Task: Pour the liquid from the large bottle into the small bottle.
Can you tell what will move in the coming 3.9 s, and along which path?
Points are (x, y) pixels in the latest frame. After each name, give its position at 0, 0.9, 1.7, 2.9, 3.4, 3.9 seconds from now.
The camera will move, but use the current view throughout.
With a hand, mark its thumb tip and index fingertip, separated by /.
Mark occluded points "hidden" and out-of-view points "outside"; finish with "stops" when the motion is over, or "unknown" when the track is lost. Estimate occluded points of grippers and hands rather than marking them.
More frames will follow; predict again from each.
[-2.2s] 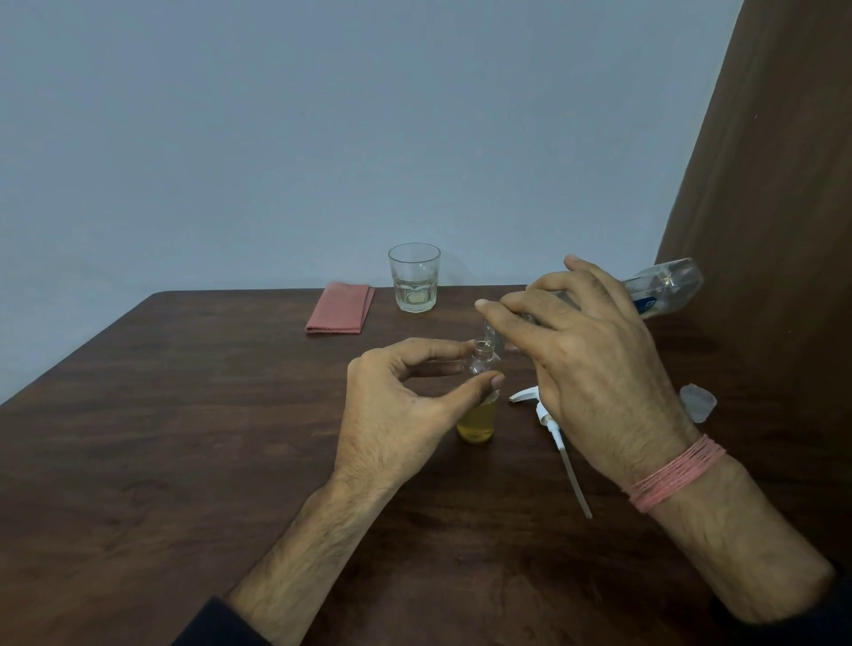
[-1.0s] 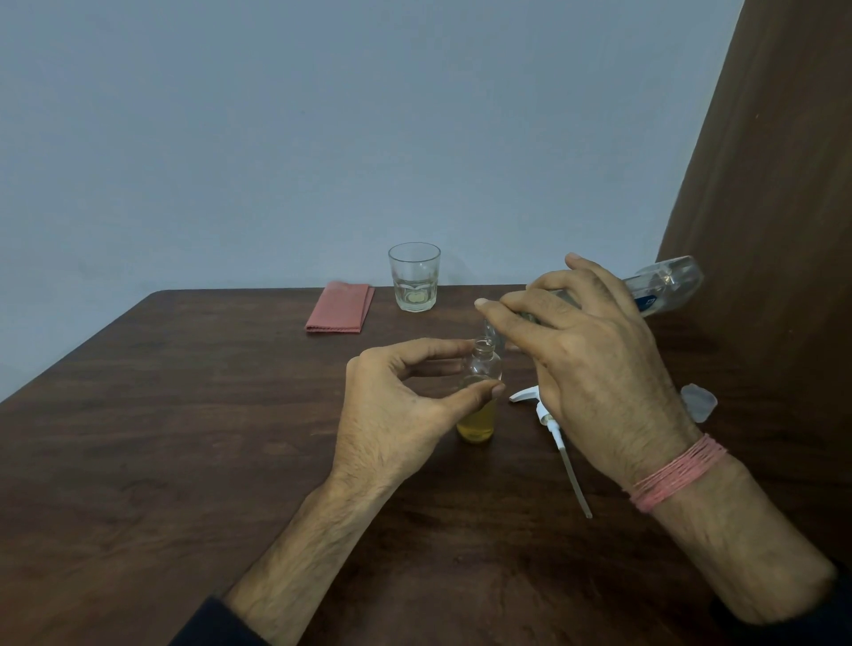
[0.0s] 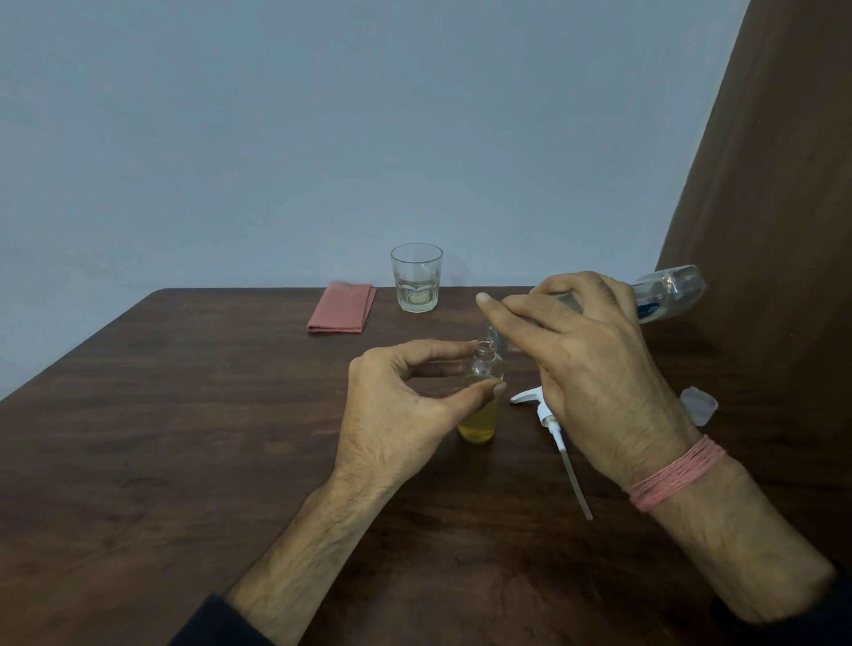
large Listerine bottle: (611, 309) (606, 299) (606, 297) (606, 292) (607, 288) (603, 278)
right hand: (539, 348)/(497, 285) (540, 349)/(491, 290) (538, 349)/(491, 291) (539, 352)/(491, 297) (532, 349)/(490, 299) (514, 353)/(484, 304)

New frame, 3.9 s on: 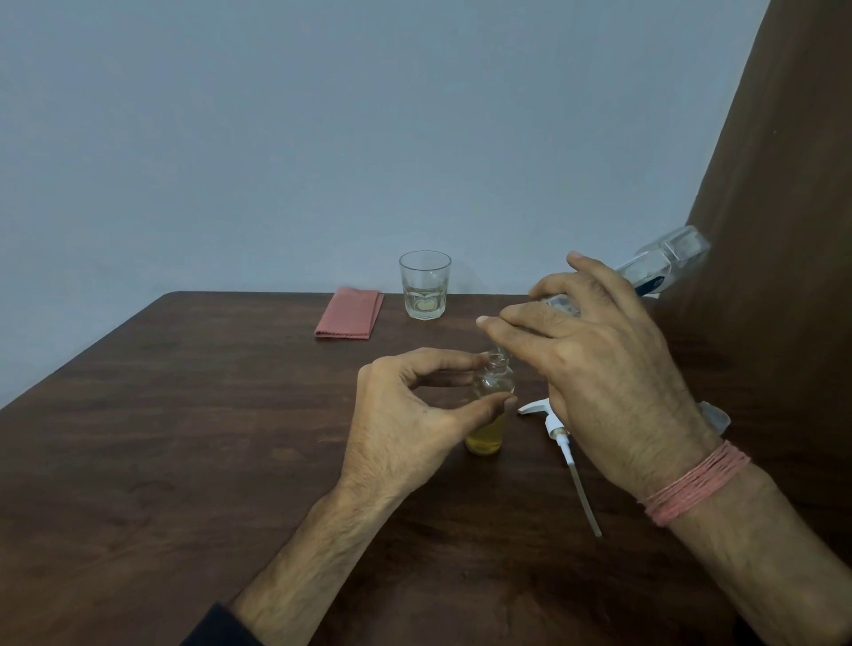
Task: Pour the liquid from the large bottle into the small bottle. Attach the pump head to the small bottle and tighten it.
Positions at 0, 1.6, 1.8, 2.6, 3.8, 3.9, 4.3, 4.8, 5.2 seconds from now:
large Listerine bottle: (615, 290) hidden hidden (541, 236) (657, 358) (650, 372) stops

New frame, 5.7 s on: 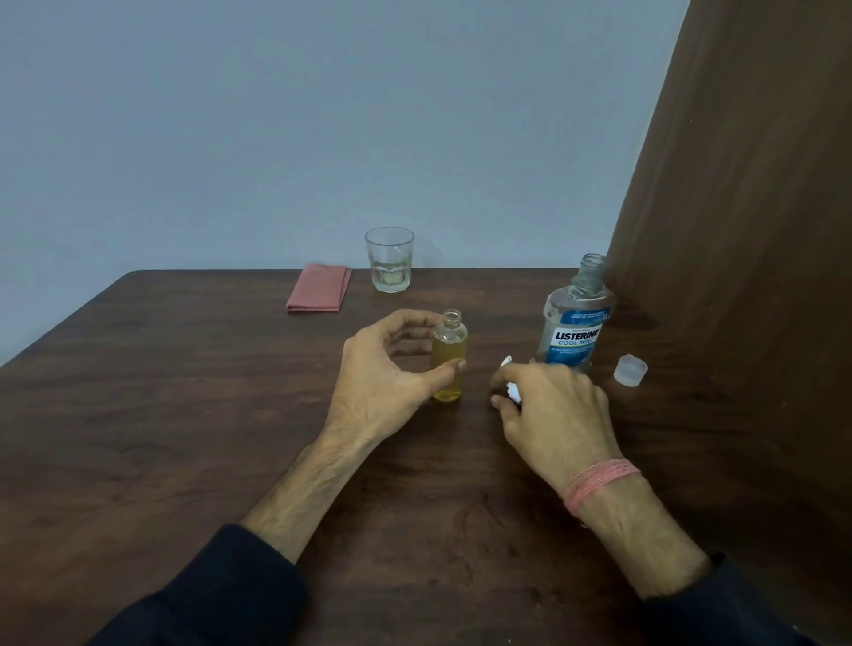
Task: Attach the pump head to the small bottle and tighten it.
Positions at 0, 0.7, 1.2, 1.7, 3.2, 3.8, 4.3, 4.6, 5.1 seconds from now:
white pump head with tube: (513, 386) (498, 190) (510, 223) (523, 224) (451, 310) stops
right hand: (492, 393)/(493, 371) (467, 200)/(505, 159) (491, 228)/(524, 191) (502, 230)/(538, 190) (456, 322)/(454, 300) (455, 327)/(460, 313) (456, 320)/(449, 307) (452, 321)/(439, 306) (448, 320)/(446, 307)

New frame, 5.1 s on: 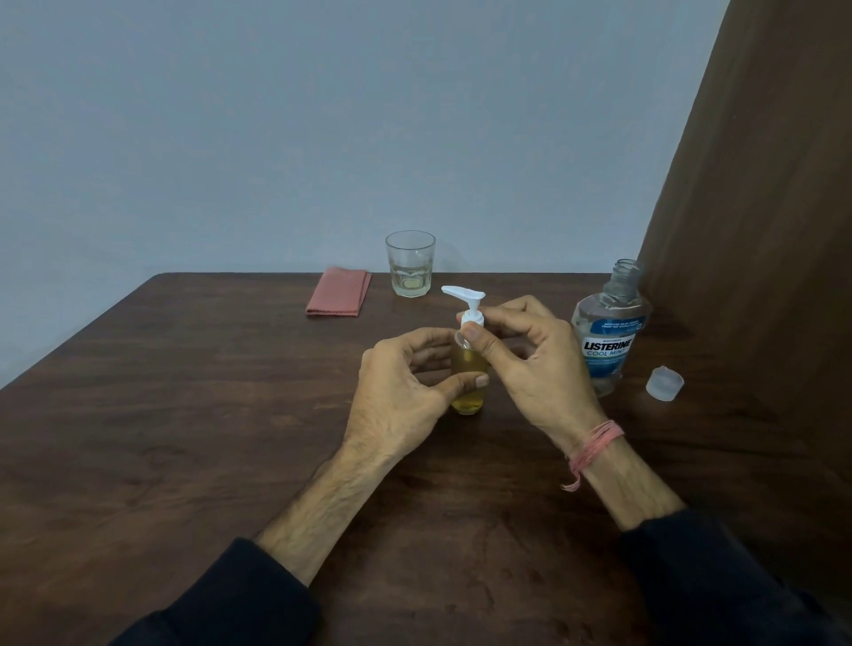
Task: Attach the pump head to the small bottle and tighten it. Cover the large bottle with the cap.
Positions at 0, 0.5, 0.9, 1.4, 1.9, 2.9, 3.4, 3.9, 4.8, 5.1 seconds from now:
translucent bottle cap: (664, 384) (664, 384) (668, 387) (672, 390) (703, 237) (645, 278) (647, 277) (643, 280) (639, 278) (637, 284)
left hand: (485, 379)/(464, 336) (484, 373)/(461, 331) (503, 368)/(436, 315) (609, 369)/(561, 305) (598, 379)/(579, 350) (600, 382)/(583, 350) (598, 381)/(579, 346) (599, 382)/(580, 349) (600, 386)/(585, 348) (575, 407)/(548, 352)
right hand: (471, 329)/(469, 315) (469, 321)/(474, 308) (604, 333)/(610, 320) (658, 391)/(637, 373) (694, 223)/(675, 205) (641, 278)/(637, 262) (620, 271)/(630, 258) (634, 273)/(613, 271) (611, 286)/(628, 255) (598, 289)/(617, 229)

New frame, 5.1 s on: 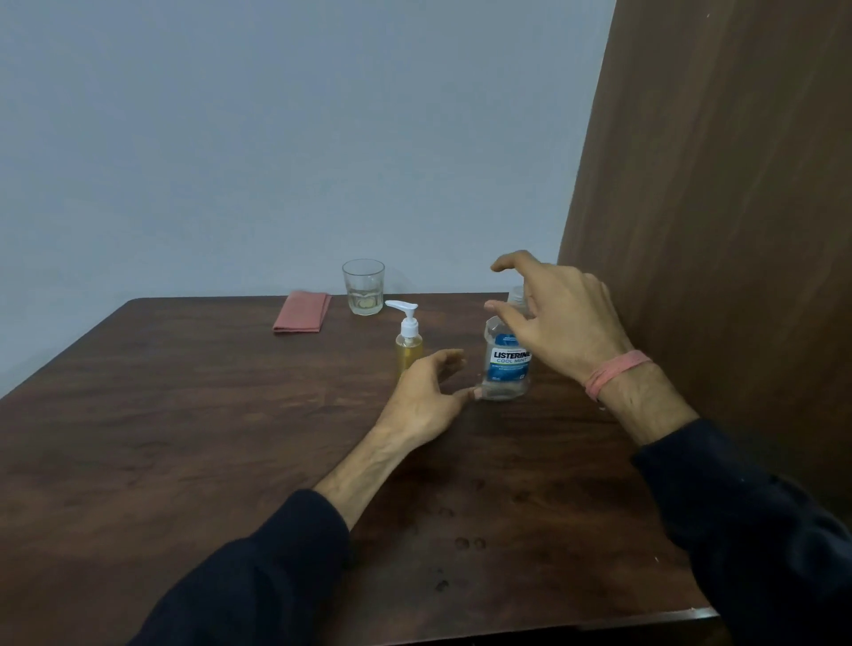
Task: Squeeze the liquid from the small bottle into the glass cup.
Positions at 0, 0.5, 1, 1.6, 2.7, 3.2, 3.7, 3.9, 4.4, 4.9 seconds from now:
white pump head with tube: (409, 324) (409, 324) (408, 319) (414, 324) (406, 342) (397, 348) (399, 342) (399, 342) (418, 330) (417, 332)
glass cup: (363, 286) (363, 286) (363, 286) (366, 296) (352, 357) (356, 357) (362, 358) (361, 358) (355, 356) (356, 363)
left hand: (483, 393)/(466, 354) (416, 384)/(398, 351) (370, 317)/(335, 286) (392, 303)/(357, 287) (378, 381)/(342, 331) (384, 373)/(343, 328) (382, 375)/(349, 333) (382, 379)/(349, 333) (380, 376)/(345, 338) (383, 383)/(329, 328)
right hand: (484, 304)/(496, 263) (398, 358)/(411, 300) (391, 359)/(412, 297) (394, 368)/(416, 304) (393, 367)/(397, 325) (384, 373)/(385, 329) (387, 370)/(389, 326) (388, 370)/(390, 324) (399, 358)/(415, 310) (414, 370)/(417, 311)

